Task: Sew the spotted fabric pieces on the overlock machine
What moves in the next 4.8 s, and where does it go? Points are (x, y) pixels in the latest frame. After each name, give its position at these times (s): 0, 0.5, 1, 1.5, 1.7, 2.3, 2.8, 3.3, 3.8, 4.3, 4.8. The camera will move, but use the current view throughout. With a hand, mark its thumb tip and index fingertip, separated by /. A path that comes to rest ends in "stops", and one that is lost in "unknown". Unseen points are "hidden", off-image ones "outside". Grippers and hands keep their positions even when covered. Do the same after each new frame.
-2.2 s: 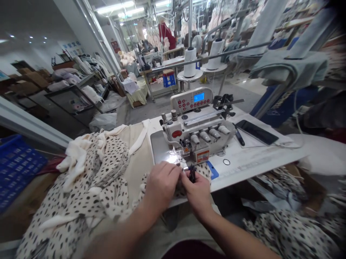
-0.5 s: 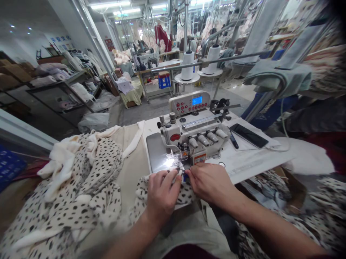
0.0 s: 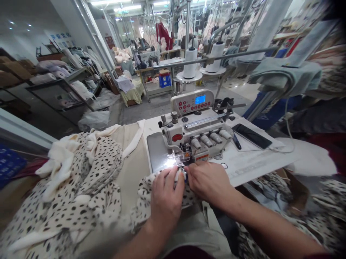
long spotted fabric strip: (145, 194) (145, 195) (145, 194) (169, 197) (156, 178) (149, 205) (146, 212) (189, 213) (163, 201) (154, 180) (163, 187)
black thread snips: hidden hidden hidden hidden hidden (203, 192) (208, 188) (227, 193) (233, 212) (219, 223) (208, 206)
left hand: (180, 182)/(183, 174) (179, 181)/(183, 170) (180, 182)/(177, 164) (156, 160)/(158, 153) (148, 168)/(146, 158) (190, 210)/(195, 199) (190, 199)/(192, 204) (176, 205)/(181, 202) (130, 175)/(145, 167) (115, 110)/(116, 116) (155, 161)/(160, 163)
right hand: (189, 169)/(194, 177) (188, 165)/(192, 174) (201, 177)/(204, 187) (185, 192)/(194, 197) (177, 190)/(179, 201) (191, 187)/(190, 179) (193, 189)/(192, 183) (208, 190)/(208, 190) (211, 202)/(211, 204) (202, 224)/(202, 221) (198, 209)/(194, 203)

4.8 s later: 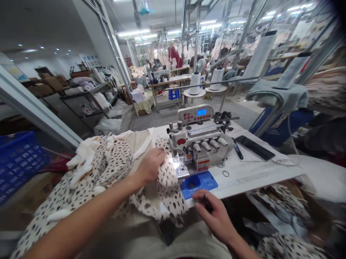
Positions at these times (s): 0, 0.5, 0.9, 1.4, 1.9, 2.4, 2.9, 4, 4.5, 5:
long spotted fabric strip: (168, 183) (173, 180) (174, 193) (183, 193) (184, 192) (176, 164) (174, 162) (170, 161) (174, 162) (178, 201)
black thread snips: (207, 204) (190, 190) (187, 187) (197, 184) (196, 184) (197, 183) (197, 183) (196, 185) stops
left hand: (162, 161)/(167, 163) (159, 171)/(169, 169) (172, 181)/(175, 173) (179, 185)/(184, 172) (183, 186)/(186, 177) (185, 187)/(190, 179) (185, 187)/(189, 179) (183, 185)/(189, 178) (181, 182)/(187, 178) (179, 178)/(185, 172)
right hand: (197, 205)/(195, 201) (179, 197)/(179, 196) (176, 191)/(176, 193) (186, 183)/(184, 184) (187, 181)/(184, 186) (187, 181)/(185, 187) (188, 180)/(185, 187) (185, 183)/(181, 184) (181, 185)/(181, 187) (182, 184)/(179, 184)

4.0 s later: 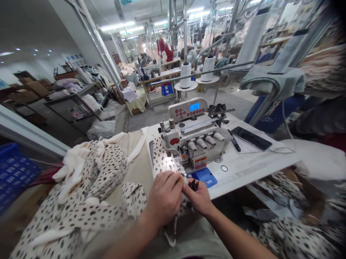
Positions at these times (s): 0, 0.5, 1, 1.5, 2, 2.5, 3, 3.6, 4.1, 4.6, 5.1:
long spotted fabric strip: (165, 163) (169, 163) (175, 206) (176, 195) (174, 168) (170, 163) (169, 163) (172, 167) (171, 170) (173, 171) (168, 163)
left hand: (180, 188)/(185, 180) (178, 185)/(184, 180) (175, 181)/(181, 174) (174, 173)/(177, 166) (174, 182)/(179, 179) (176, 182)/(180, 179) (178, 183)/(182, 179) (165, 187)/(172, 181) (155, 222)/(159, 219) (193, 238)/(199, 232) (176, 185)/(179, 180)
right hand: (182, 185)/(179, 186) (179, 188)/(179, 189) (179, 187)/(177, 186) (179, 187)/(177, 187) (177, 186)/(178, 192) (178, 185)/(180, 191) (177, 186)/(179, 191) (179, 183)/(181, 188) (184, 187)/(185, 187) (184, 194)/(182, 188) (180, 189)/(178, 188)

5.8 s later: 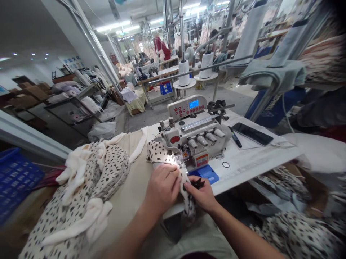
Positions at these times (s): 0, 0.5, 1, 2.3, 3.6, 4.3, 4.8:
long spotted fabric strip: (168, 160) (179, 173) (174, 178) (173, 177) (169, 167) (162, 157) (160, 154)
left hand: (179, 179)/(182, 173) (173, 173)/(175, 165) (183, 200)/(177, 190) (186, 209)/(187, 203) (186, 195)/(191, 188) (186, 186)/(189, 179) (186, 186)/(189, 178)
right hand: (184, 184)/(182, 184) (185, 184)/(181, 184) (186, 186)/(182, 191) (190, 196)/(187, 186) (187, 182)/(185, 185) stops

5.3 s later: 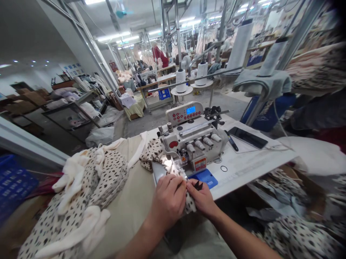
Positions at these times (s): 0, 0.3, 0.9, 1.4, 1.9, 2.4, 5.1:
long spotted fabric strip: (159, 155) (157, 154) (151, 150) (145, 158) (150, 191) (151, 203) outside
black thread snips: (198, 186) (198, 185) (197, 185) (190, 194) (192, 192) hidden hidden
left hand: (185, 191)/(189, 184) (183, 190)/(187, 182) (167, 166)/(169, 165) (160, 176)/(156, 173) (177, 241)/(171, 245) outside unknown
right hand: (186, 184)/(185, 189) (186, 183)/(185, 190) (185, 183)/(183, 188) (178, 193)/(178, 193) (188, 196)/(183, 199) (199, 182)/(201, 185) outside/(218, 255)

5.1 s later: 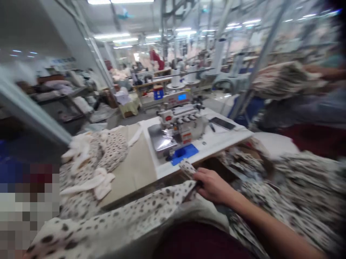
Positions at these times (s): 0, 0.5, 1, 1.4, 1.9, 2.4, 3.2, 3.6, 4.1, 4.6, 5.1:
long spotted fabric strip: (124, 217) outside (323, 229) hidden hidden hidden hidden hidden hidden hidden hidden
black thread snips: hidden hidden hidden (189, 175) (165, 163) (165, 166) (155, 170) (150, 172) (151, 172) (151, 173) (149, 178)
small curved spotted fabric piece: hidden hidden hidden hidden (115, 148) (138, 151) (138, 165) (138, 165) (138, 165) (138, 165) (141, 163)
long spotted fabric piece: hidden hidden hidden hidden hidden hidden (59, 197) (55, 203) (78, 136) (96, 183) (85, 183)

